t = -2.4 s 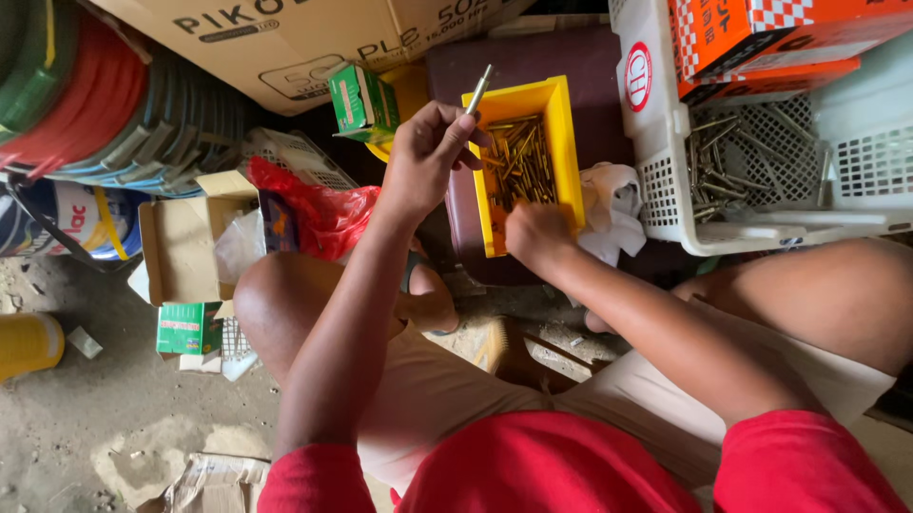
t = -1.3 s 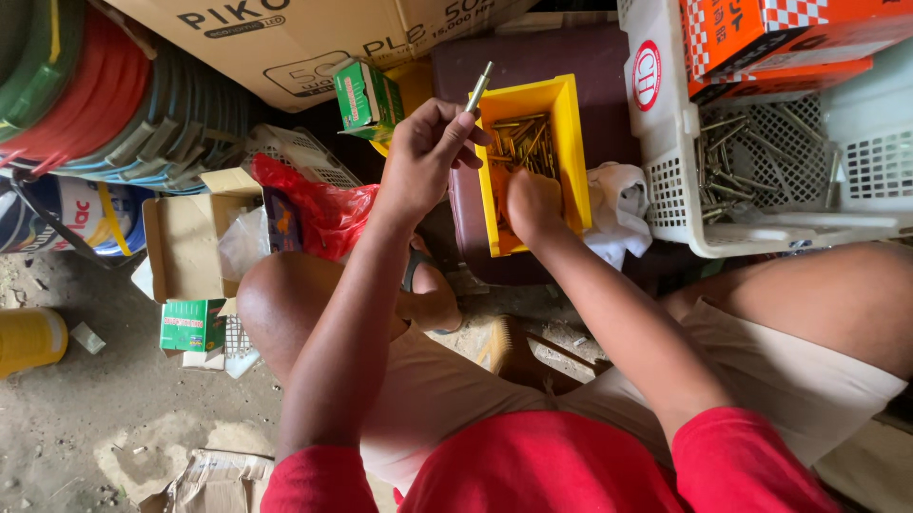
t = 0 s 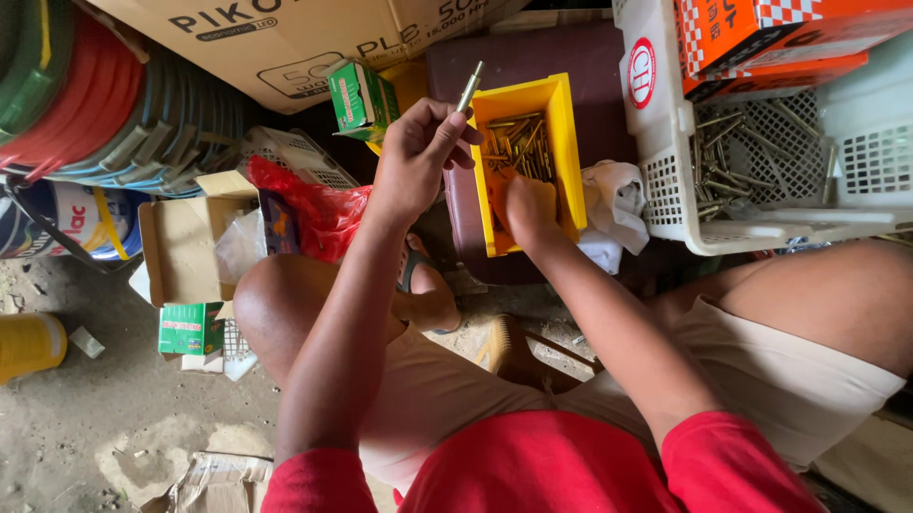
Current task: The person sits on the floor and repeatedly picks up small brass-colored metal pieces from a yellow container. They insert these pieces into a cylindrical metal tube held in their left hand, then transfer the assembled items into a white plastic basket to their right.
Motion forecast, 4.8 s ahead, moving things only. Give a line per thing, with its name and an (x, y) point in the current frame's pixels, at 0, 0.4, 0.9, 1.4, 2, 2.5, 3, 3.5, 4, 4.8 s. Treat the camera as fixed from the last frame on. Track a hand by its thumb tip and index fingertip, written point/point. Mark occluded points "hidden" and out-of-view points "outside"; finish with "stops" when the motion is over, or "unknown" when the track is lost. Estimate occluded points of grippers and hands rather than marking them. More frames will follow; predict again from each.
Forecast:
metal anchor bolt with sleeve: (469, 90) (461, 98) (479, 114) (488, 126) (460, 95) (460, 98) (461, 101) (460, 97) (493, 115) (548, 161)
small metal nut: hidden hidden hidden hidden hidden hidden hidden hidden (539, 120) (573, 156)
left hand: (462, 114)/(470, 118) (449, 120)/(465, 123) (465, 115)/(472, 129) (467, 131)/(465, 145) (446, 105)/(450, 117) (446, 104)/(444, 123) (447, 106)/(445, 124) (445, 103)/(444, 122) (474, 121)/(486, 128) (532, 170)/(523, 174)
right hand: (506, 192)/(513, 209) (503, 189)/(507, 202) (509, 122)/(510, 112) (506, 119)/(501, 107) (523, 128)/(524, 134) (533, 131)/(535, 131) (528, 119)/(538, 125) (526, 126)/(527, 133) (550, 135)/(540, 107) (575, 162)/(575, 149)

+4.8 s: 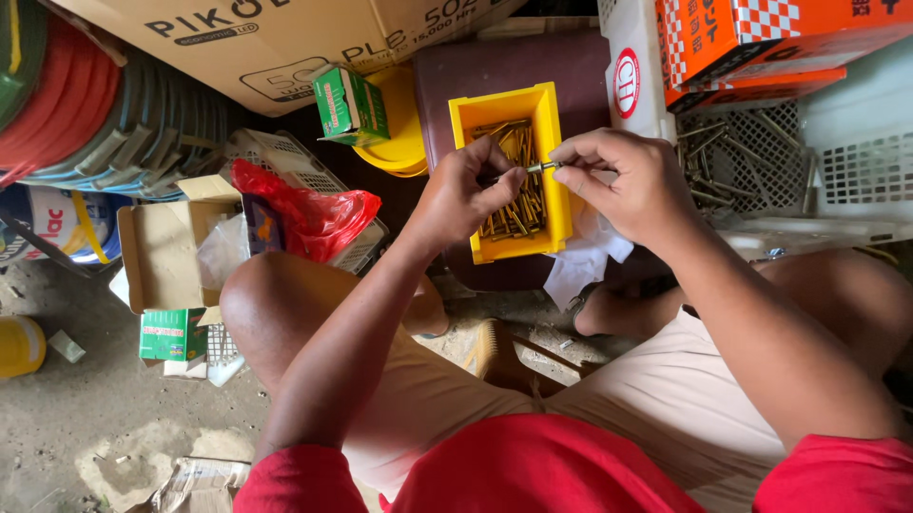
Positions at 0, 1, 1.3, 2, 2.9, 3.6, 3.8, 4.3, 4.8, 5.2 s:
left hand: (517, 177)/(509, 181) (529, 186)/(511, 179) (529, 187)/(511, 180) (532, 191)/(513, 184) (526, 197)/(521, 183) (520, 184)/(519, 175) stops
right hand: (560, 171)/(560, 157) (556, 170)/(558, 176) (560, 180)/(563, 161) (556, 172)/(561, 181) (554, 169)/(573, 182) (546, 182)/(558, 159) (553, 156)/(580, 189) (552, 195)/(560, 159) (549, 182)/(557, 163) (551, 175)/(565, 162)

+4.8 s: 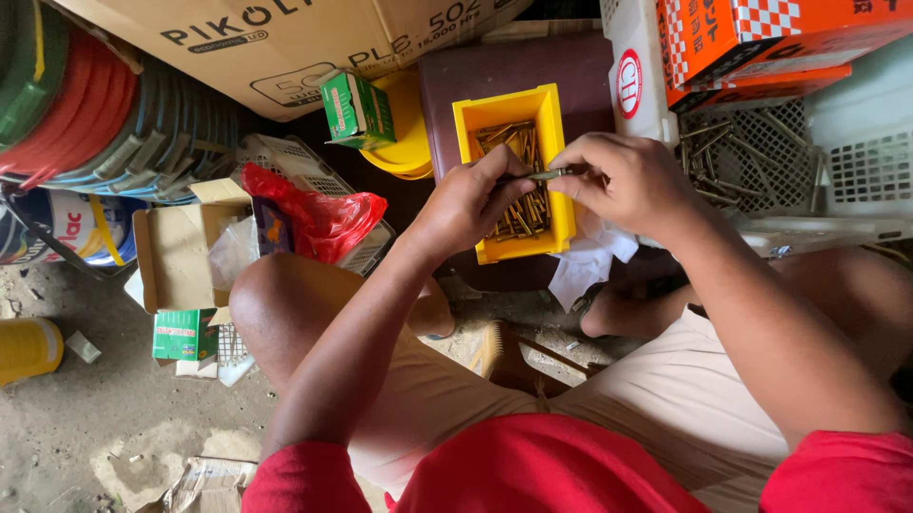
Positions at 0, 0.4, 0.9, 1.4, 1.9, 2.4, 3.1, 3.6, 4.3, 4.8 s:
metal anchor bolt with sleeve: (544, 175) (540, 174) (542, 179) (547, 172) (562, 175) (774, 125) hidden hidden hidden hidden
thin threaded metal bolt: hidden hidden hidden hidden hidden hidden hidden hidden (490, 130) (452, 93)
left hand: (527, 185)/(522, 180) (527, 185)/(520, 176) (530, 188)/(525, 183) (532, 180)/(528, 176) (548, 184)/(541, 175) (472, 117)/(463, 136) (452, 125)/(446, 139) (438, 126)/(432, 133) (475, 158)/(478, 143) (442, 132)/(447, 120)
right hand: (551, 180)/(559, 161) (553, 174)/(567, 160) (561, 158)/(572, 180) (553, 197)/(559, 142) (567, 183)/(574, 152) (801, 104)/(821, 95) (535, 192)/(540, 179) (524, 169)/(525, 174) (513, 102)/(507, 89) (504, 182)/(502, 183)

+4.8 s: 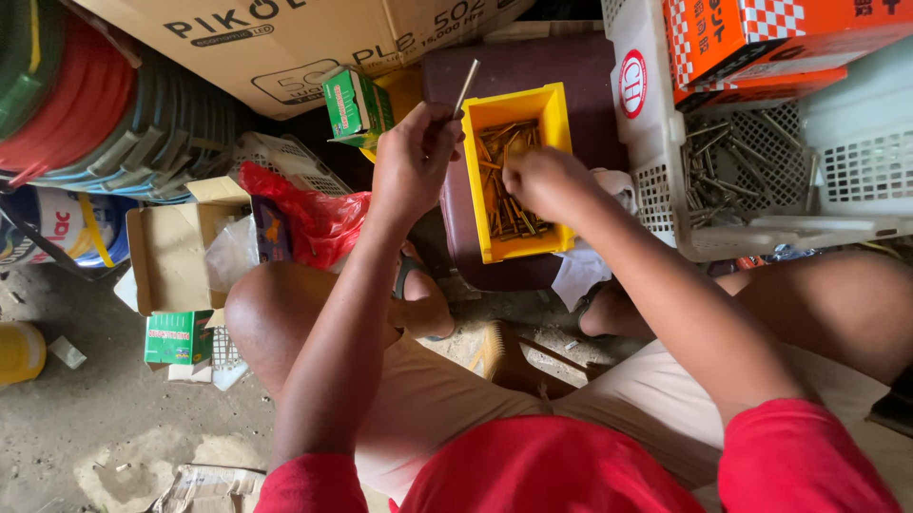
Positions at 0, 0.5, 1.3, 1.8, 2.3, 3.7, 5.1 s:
thin threaded metal bolt: (465, 90) (468, 91) (508, 119) (555, 169) (557, 163) (512, 115) (526, 134)
cylindrical metal sleeve: hidden hidden (538, 136) (590, 129) (587, 119) (547, 126) (584, 89)
left hand: (454, 129)/(459, 116) (459, 130)/(461, 118) (497, 158)/(506, 156) (530, 200)/(538, 196) (535, 190)/(544, 190) (503, 140)/(514, 146) (514, 159)/(514, 173)
right hand: (511, 180)/(508, 182) (527, 212)/(525, 221) (538, 153)/(538, 148) (592, 135)/(589, 145) (588, 127)/(588, 136) (552, 138)/(545, 130) (594, 91)/(603, 68)

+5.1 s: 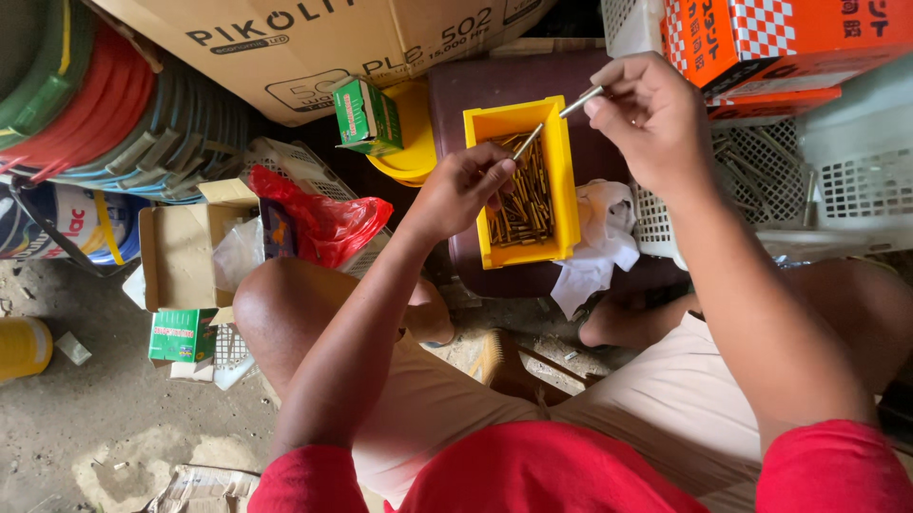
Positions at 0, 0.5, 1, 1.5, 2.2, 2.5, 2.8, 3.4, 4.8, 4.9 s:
thin threaded metal bolt: (525, 144) (525, 152) (519, 145) (479, 112) (466, 99) stops
cylindrical metal sleeve: (581, 101) (529, 145) (519, 144) (478, 115) (464, 105) stops
left hand: (513, 167)/(513, 180) (510, 167)/(525, 167) (511, 166)/(516, 171) (478, 133)/(486, 135) (465, 124)/(473, 124) stops
right hand: (590, 103)/(599, 82) (537, 149)/(536, 125) (555, 124)/(542, 113) (521, 161)/(519, 171) (506, 161)/(498, 165) (513, 204)/(518, 211) (513, 169)/(512, 167) (510, 179)/(503, 196) (514, 210)/(512, 220) (513, 202)/(511, 211)

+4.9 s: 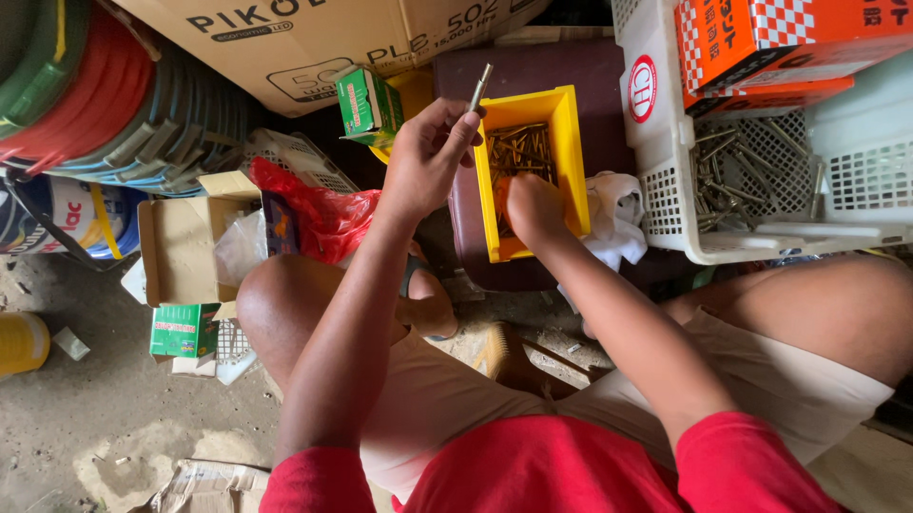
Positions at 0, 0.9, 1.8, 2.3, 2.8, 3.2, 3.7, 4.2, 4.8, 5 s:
thin threaded metal bolt: (479, 90) (489, 102) (544, 145) (554, 139) (559, 149) (557, 155) (556, 156) (563, 158) (560, 144) (540, 134)
cylindrical metal sleeve: (476, 95) (488, 106) (543, 147) (551, 141) (553, 150) (553, 155) (554, 156) (562, 158) (560, 144) (538, 135)
small metal nut: hidden hidden hidden (594, 127) (593, 144) (585, 153) (581, 154) (590, 155) (602, 134) (598, 136)
left hand: (474, 114)/(483, 115) (484, 122)/(492, 123) (533, 162)/(534, 162) (534, 152)/(537, 160) (534, 158)/(536, 160) (536, 160)/(539, 156) (539, 162)/(536, 156) (543, 164)/(543, 159) (514, 137)/(508, 178) (505, 130)/(489, 167)
right hand: (520, 195)/(518, 204) (508, 147)/(506, 150) (590, 125)/(568, 113) (597, 134)/(596, 122) (589, 148)/(587, 134) (592, 145)/(590, 146) (591, 152)/(593, 149) (598, 137)/(601, 169) (610, 135)/(607, 134) (600, 146)/(598, 133)

